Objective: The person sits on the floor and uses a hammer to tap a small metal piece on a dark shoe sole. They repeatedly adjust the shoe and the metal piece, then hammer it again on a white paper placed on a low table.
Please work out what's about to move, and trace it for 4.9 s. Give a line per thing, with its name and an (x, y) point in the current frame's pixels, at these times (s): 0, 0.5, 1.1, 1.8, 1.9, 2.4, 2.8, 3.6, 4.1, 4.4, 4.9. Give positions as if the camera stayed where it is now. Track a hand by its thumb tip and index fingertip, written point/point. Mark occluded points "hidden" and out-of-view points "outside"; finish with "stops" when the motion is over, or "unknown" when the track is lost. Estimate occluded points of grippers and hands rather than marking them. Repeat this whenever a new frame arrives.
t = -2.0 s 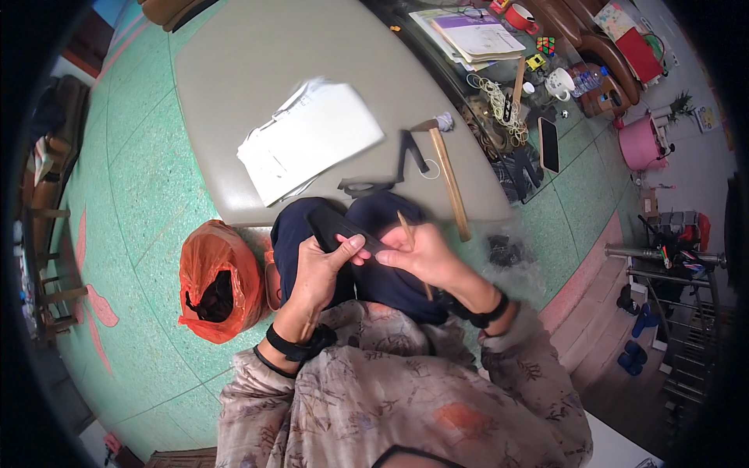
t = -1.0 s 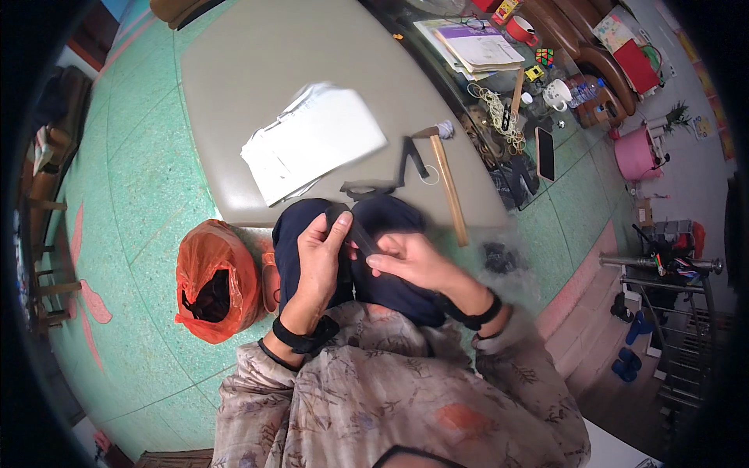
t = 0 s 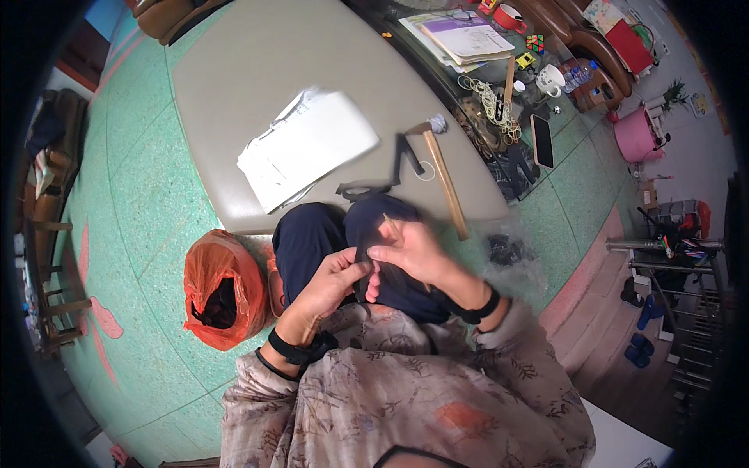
thin wooden stick: (408, 253) (413, 251) (412, 255) (416, 254) (417, 254) (409, 259) (416, 253) (401, 258) (418, 239) (414, 236) (403, 237)
dark fabric strip: (364, 250) (375, 243) (380, 244) (383, 246) (384, 244) (380, 242) (376, 236) (366, 237) (374, 246) stops
left hand: (369, 267)/(376, 269) (358, 253)/(361, 249) (369, 248)/(365, 248) (371, 249)/(367, 251) (374, 250)/(370, 249) (367, 246)/(361, 251) (365, 246)/(355, 235) (361, 243)/(353, 228) (361, 247)/(370, 252) (365, 251)/(369, 252) (371, 255)/(371, 265)
right hand: (371, 249)/(379, 244) (376, 241)/(400, 241) (378, 248)/(402, 242) (380, 240)/(400, 235) (384, 237)/(406, 234) (388, 231)/(394, 229) (389, 230)/(389, 230) (379, 231)/(379, 231) (381, 234)/(379, 224) (378, 236)/(377, 224) (373, 243)/(382, 239)

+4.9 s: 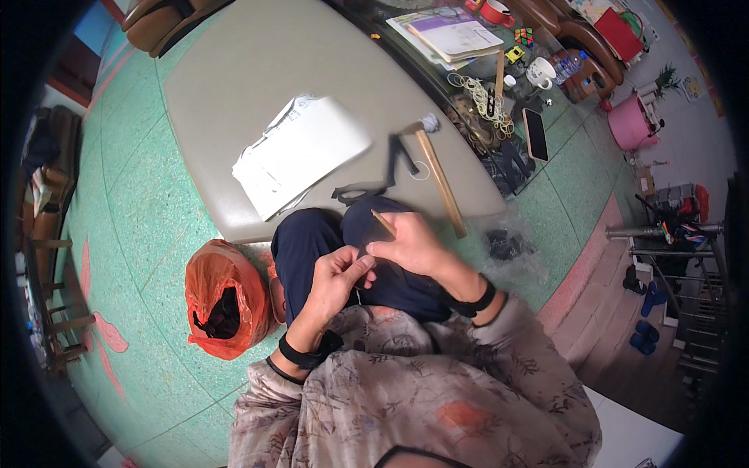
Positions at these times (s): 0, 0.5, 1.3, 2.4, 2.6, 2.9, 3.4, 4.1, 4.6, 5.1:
wooden-handled hammer: (434, 166) (434, 166) (434, 166) (442, 152) (398, 139) (345, 138) (342, 147) (360, 152) (350, 132) (339, 149)
thin wooden stick: (400, 239) (408, 233) (401, 231) hidden hidden hidden hidden (442, 178) (431, 175) (419, 172)
dark fabric strip: (367, 252) (372, 240) (353, 229) (304, 159) (304, 159) (311, 153) (311, 153) (309, 144) (313, 160) (308, 165)
left hand: (370, 258)/(370, 268) (360, 255)/(371, 259) (357, 254)/(360, 263) (293, 181)/(281, 157) (296, 198)/(293, 172) (308, 190)/(302, 161) (310, 188)/(298, 161) (316, 183)/(311, 155) (305, 167)/(302, 161) (298, 175)/(299, 161)
right hand: (371, 246)/(380, 242) (370, 224)/(372, 224) (362, 229)/(370, 236) (449, 184)/(461, 180) (415, 172)/(427, 178) (372, 165)/(389, 165) (368, 173)/(383, 170) (388, 174)/(401, 171) (377, 155)/(394, 159) (368, 175)/(383, 171)

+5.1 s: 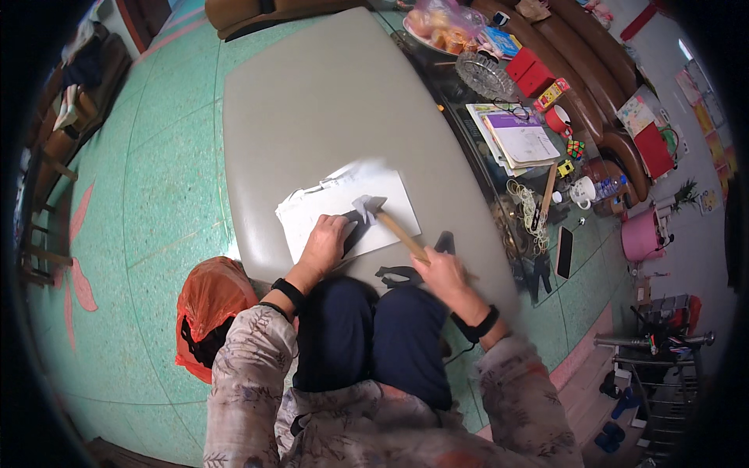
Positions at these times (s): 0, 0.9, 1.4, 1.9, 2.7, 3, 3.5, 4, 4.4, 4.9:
wooden-handled hammer: (398, 230) (387, 242) (393, 249) (389, 242) (379, 215) (372, 227) (395, 213) (399, 221) (388, 250) (395, 235)
dark fabric strip: (355, 229) (362, 215) (363, 212) (363, 211) (360, 215) (362, 211) (361, 214) (361, 217) (363, 212) (364, 208)
left hand: (342, 236)/(347, 222) (332, 249)/(337, 217) (348, 250)/(337, 214) (343, 249)/(337, 214) (348, 247)/(328, 210) (348, 245)/(325, 207) unknown
right hand: (412, 260)/(426, 259) (406, 267)/(422, 266) (415, 267)/(429, 266) (410, 265)/(421, 266) (395, 243)/(407, 245) (390, 251)/(403, 250) (410, 243)/(418, 243) (416, 250)/(427, 253) (407, 268)/(420, 267) (409, 259)/(421, 260)

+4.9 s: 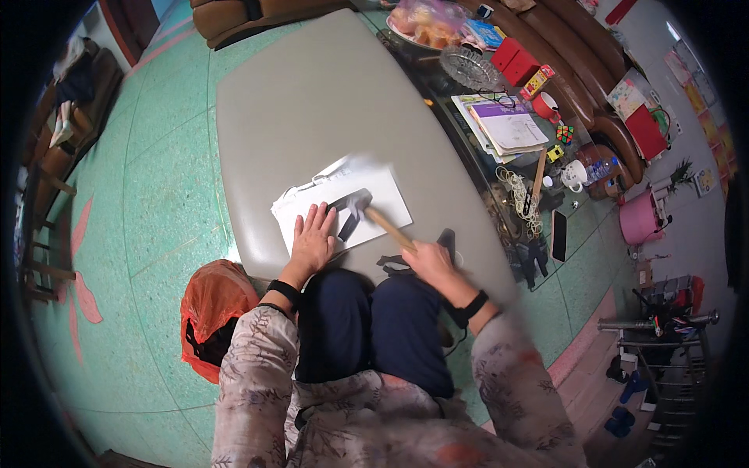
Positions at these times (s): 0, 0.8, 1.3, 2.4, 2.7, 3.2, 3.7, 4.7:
wooden-handled hammer: (387, 227) (428, 211) (425, 232) stops
thin wooden stick: (464, 263) (475, 261) hidden hidden (452, 251) (451, 243) (529, 250) hidden
dark fabric strip: (356, 203) (356, 196) (405, 237) (443, 239) (438, 243) (426, 238) (504, 242) hidden
dark fabric strip: (447, 240) (447, 240) (447, 240) (441, 240) (435, 244) (423, 241) (501, 246) hidden
dark fabric strip: (394, 264) (394, 264) (394, 264) (394, 264) (394, 264) (394, 264) (397, 260) (418, 281)
right hand: (402, 249)/(414, 250) (431, 234)/(444, 237) (446, 241)/(439, 252) (442, 250)/(450, 250) (437, 252)/(452, 248) (433, 243)/(444, 245) (515, 244)/(517, 240) (423, 288)/(429, 284)

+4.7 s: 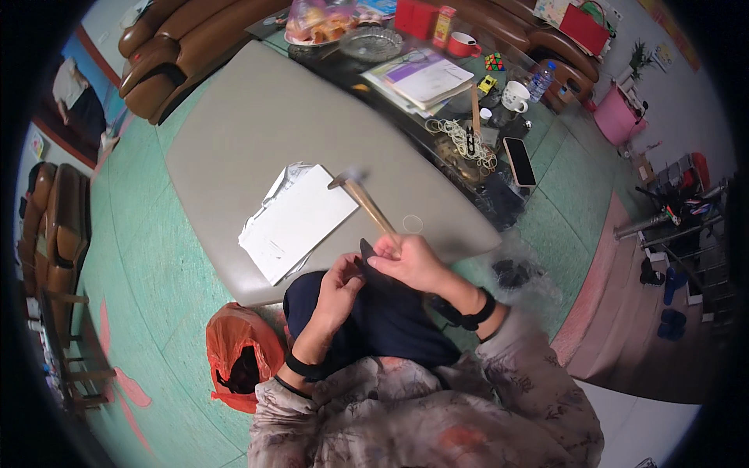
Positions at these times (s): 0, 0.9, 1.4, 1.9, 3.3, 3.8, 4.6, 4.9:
thin wooden stick: hidden (425, 292) (394, 286) (393, 284) (398, 283) (397, 284) (397, 288) (406, 289)
dark fabric strip: (366, 257) (361, 272) stops
left hand: (362, 273)/(363, 257) (346, 271)/(353, 265) (340, 269)/(346, 265) (340, 265)/(346, 263) (341, 267)/(346, 270) (364, 274)/(362, 268) (340, 270)/(345, 269) (342, 273)/(347, 274)
right hand: (371, 262)/(379, 256) (377, 276)/(389, 279) (369, 278)/(376, 281) (367, 276)/(376, 279) (371, 279)/(380, 278) (370, 279)/(374, 284) (372, 282)/(380, 283) (366, 286)/(375, 285)

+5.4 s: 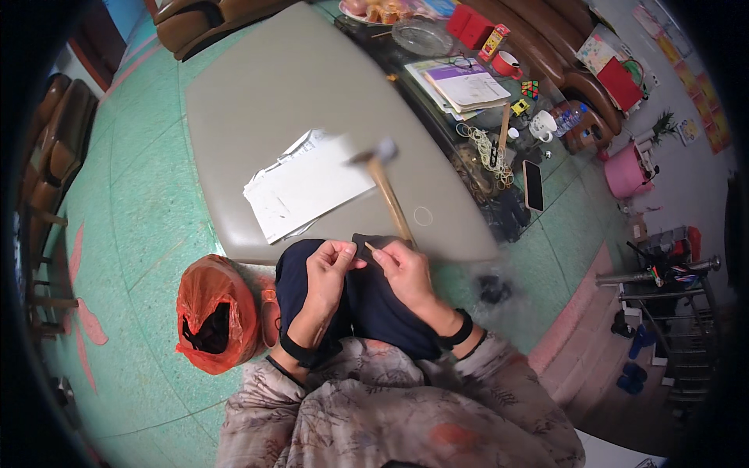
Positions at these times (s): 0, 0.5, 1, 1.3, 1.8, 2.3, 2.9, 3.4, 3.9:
thin wooden stick: (400, 270) (394, 274) (408, 257) (413, 264) (412, 272) (410, 272) (442, 313) (445, 320) hidden
dark fabric strip: (366, 247) (364, 248) (372, 254) (383, 264) (370, 267) (372, 273) (384, 319) (391, 313) (394, 310)
left hand: (349, 245)/(354, 247) (348, 240)/(351, 241) (358, 246)/(361, 244) (369, 257)/(373, 252) (356, 252)/(361, 253) (362, 255)/(361, 259) (363, 318)/(367, 314) (365, 313)/(366, 311) (366, 312)/(366, 308)
right hand: (377, 253)/(384, 257) (369, 260)/(378, 262) (380, 252)/(386, 249) (386, 250)/(384, 253) (389, 270)/(391, 259) (388, 266)/(388, 259) (416, 317)/(409, 308) (417, 316)/(425, 302) (417, 312)/(428, 305)

